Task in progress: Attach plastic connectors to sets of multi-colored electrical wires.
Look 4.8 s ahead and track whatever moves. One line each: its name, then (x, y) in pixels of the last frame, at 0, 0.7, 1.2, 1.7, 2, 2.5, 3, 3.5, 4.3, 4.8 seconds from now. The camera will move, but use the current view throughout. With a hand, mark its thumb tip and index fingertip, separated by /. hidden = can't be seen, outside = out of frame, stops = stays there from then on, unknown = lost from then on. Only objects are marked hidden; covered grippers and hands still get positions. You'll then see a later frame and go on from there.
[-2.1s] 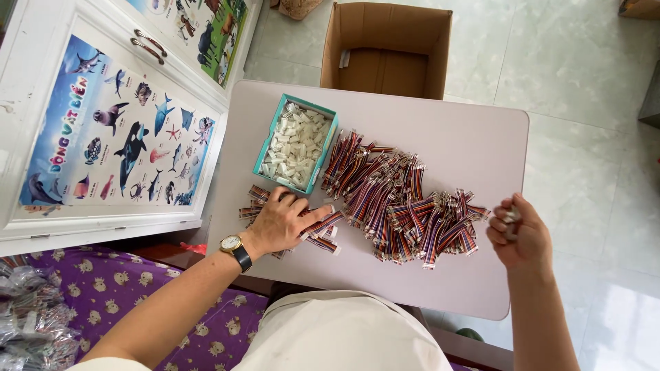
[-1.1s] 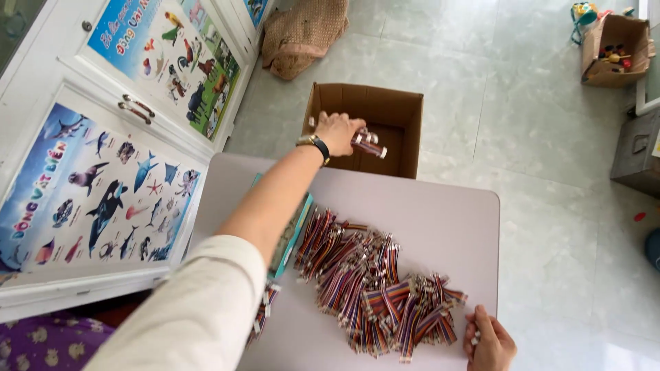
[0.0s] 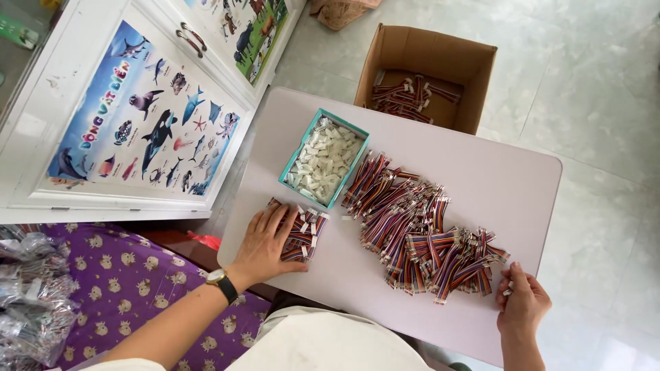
bunch of wires with white connectors: (299, 233) (312, 240) (317, 245) (347, 241) (356, 172) (410, 111) stops
handful of white plastic connectors: (508, 289) (500, 292) (498, 292) (501, 291) (500, 296) (511, 308) hidden hidden (460, 305) (449, 294)
multi-colored ribbon wire: hidden (345, 258) (345, 258) (339, 270) (331, 210) hidden hidden hidden hidden hidden
multi-colored ribbon wire: hidden hidden hidden hidden hidden hidden (421, 257) (412, 240) (404, 288) (396, 293)
left hand: (309, 267)/(295, 208) (305, 245)/(301, 230) (304, 253)/(302, 244) (339, 258)/(335, 256) (365, 182)/(368, 182) (410, 82)/(396, 97) (412, 247)/(414, 252) (422, 262)/(425, 260) (424, 289)/(426, 292) (422, 286)/(425, 293)
right hand: (518, 263)/(509, 273) (512, 266)/(504, 276) (509, 267)/(502, 277) (512, 267)/(504, 276) (518, 270)/(503, 281) (532, 282)/(516, 288) (420, 266)/(425, 263) (412, 272)/(407, 265) (448, 267)/(432, 272) (428, 259)/(422, 254)

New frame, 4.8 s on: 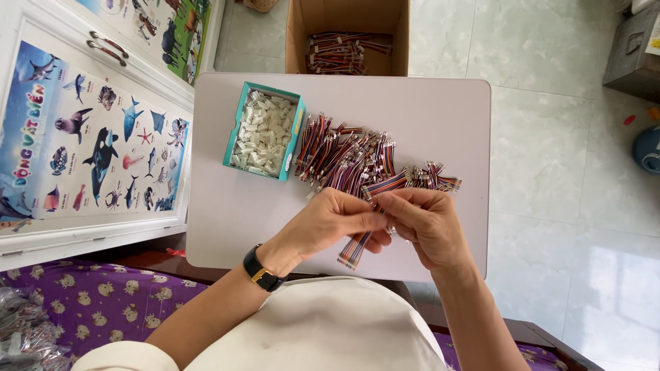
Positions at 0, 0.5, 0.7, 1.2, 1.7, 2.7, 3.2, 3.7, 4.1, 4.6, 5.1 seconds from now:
handful of white plastic connectors: (415, 227) (405, 220) (409, 228) (404, 239) (412, 247) hidden hidden hidden hidden hidden hidden
multi-colored ribbon wire: (361, 237) (357, 216) (353, 219) (350, 230) (339, 236) (339, 236) (337, 236) (349, 232) (350, 229) (347, 230) hidden
white plastic connector: hidden hidden (392, 207) (381, 213) (383, 227) (380, 227) (376, 231) (372, 229) (369, 226) (366, 228) hidden
left hand: (382, 221)/(387, 228) (370, 207)/(377, 208) (367, 209)/(376, 211) (374, 224)/(377, 229) (370, 239)/(369, 244) (367, 240)/(369, 243) (366, 239)/(369, 239) (368, 231)/(361, 246) (359, 230)/(357, 241) (357, 228)/(353, 243) (349, 237)/(341, 252)
right hand: (384, 197)/(379, 195) (413, 206)/(382, 182) (402, 202)/(387, 189) (388, 213)/(374, 205) (393, 228)/(380, 216) (391, 230)/(382, 213) (380, 235)/(379, 222) (374, 233)/(376, 222) (369, 228)/(371, 220) (367, 229)/(368, 221) (354, 237)/(353, 224)

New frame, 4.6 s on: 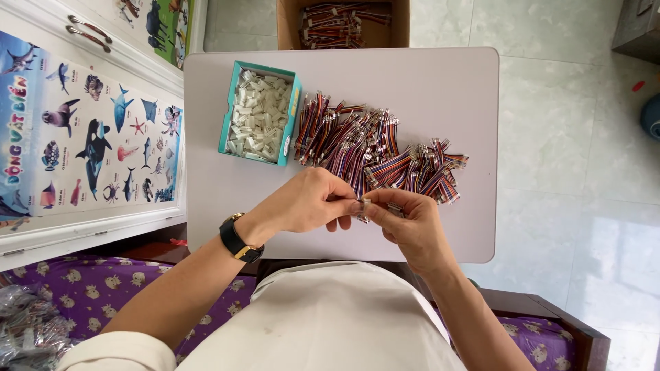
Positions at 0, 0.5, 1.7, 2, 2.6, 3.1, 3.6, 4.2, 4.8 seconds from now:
multi-colored ribbon wire: (345, 210) hidden (401, 203) (378, 198) (337, 199) (301, 199) stops
multi-colored ribbon wire: hidden hidden hidden hidden (419, 197) (390, 179) (383, 215) (375, 218) (365, 212)
white plastic connector: (365, 207) hidden (389, 204) (377, 202) (345, 194) (322, 188) hidden hidden hidden
left hand: (355, 208)/(352, 224) (348, 218)/(340, 234) (370, 200)/(369, 219) (355, 203)/(352, 217) (343, 193)/(348, 192) (399, 198)/(409, 198) (400, 210)/(405, 211) (395, 213)/(398, 218) (386, 196)/(393, 203)
right hand: (366, 209)/(367, 201) (353, 218)/(352, 204) (390, 206)/(385, 195) (389, 197)/(383, 191) (421, 217)/(421, 220) (394, 211)/(388, 212) (412, 191)/(402, 193) (400, 184)/(393, 186) (396, 177)/(386, 181)

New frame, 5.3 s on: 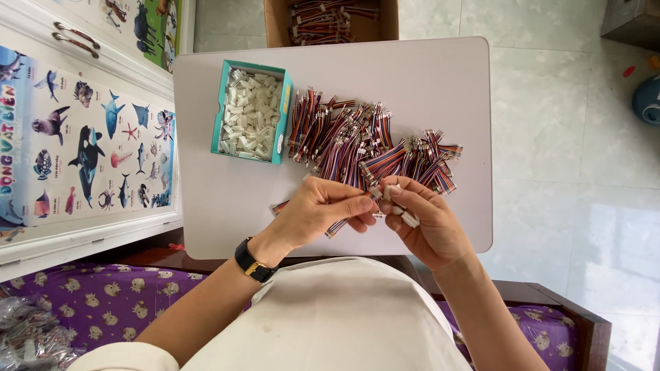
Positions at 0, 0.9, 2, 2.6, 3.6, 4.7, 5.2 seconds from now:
handful of white plastic connectors: (402, 213) (400, 233) hidden hidden hidden hidden hidden
multi-colored ribbon wire: (351, 213) (345, 227) (330, 230) (349, 215) (307, 183) (287, 205) (287, 205)
multi-colored ribbon wire: hidden hidden hidden hidden hidden (380, 184) (378, 214)
white plastic connector: (390, 192) (377, 206) (373, 219) (368, 213) (317, 185) hidden hidden
left hand: (368, 201)/(375, 205) (370, 219)/(374, 224) (361, 229)/(363, 236) (362, 216)/(356, 231) (317, 183)/(319, 166) (389, 171)/(402, 170) (398, 207)/(406, 205)
right hand: (397, 191)/(385, 181) (384, 206)/(377, 201) (385, 221)/(375, 206) (371, 218)/(374, 206) (400, 199)/(412, 205) (377, 216)/(373, 226) (413, 187)/(402, 183)

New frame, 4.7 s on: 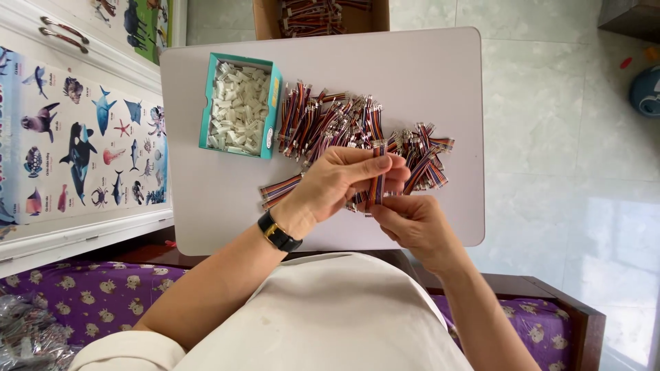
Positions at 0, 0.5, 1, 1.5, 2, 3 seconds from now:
handful of white plastic connectors: hidden hidden hidden (414, 212) (412, 219) (420, 230)
multi-colored ribbon wire: (377, 177) (376, 207) (369, 212) (348, 210) (350, 222) (337, 219)
white plastic connector: hidden hidden hidden (386, 192) (388, 208) (383, 210)
left hand: (386, 164)/(399, 162) (395, 200)/(404, 198) (390, 195)/(400, 202) (368, 199)/(377, 199) (376, 220)/(377, 222) (368, 221)/(371, 222)
right hand: (375, 210)/(371, 220) (410, 179)/(399, 176) (394, 171)/(391, 173) (396, 188)/(385, 172) (390, 210)/(381, 174) (394, 210)/(380, 196)

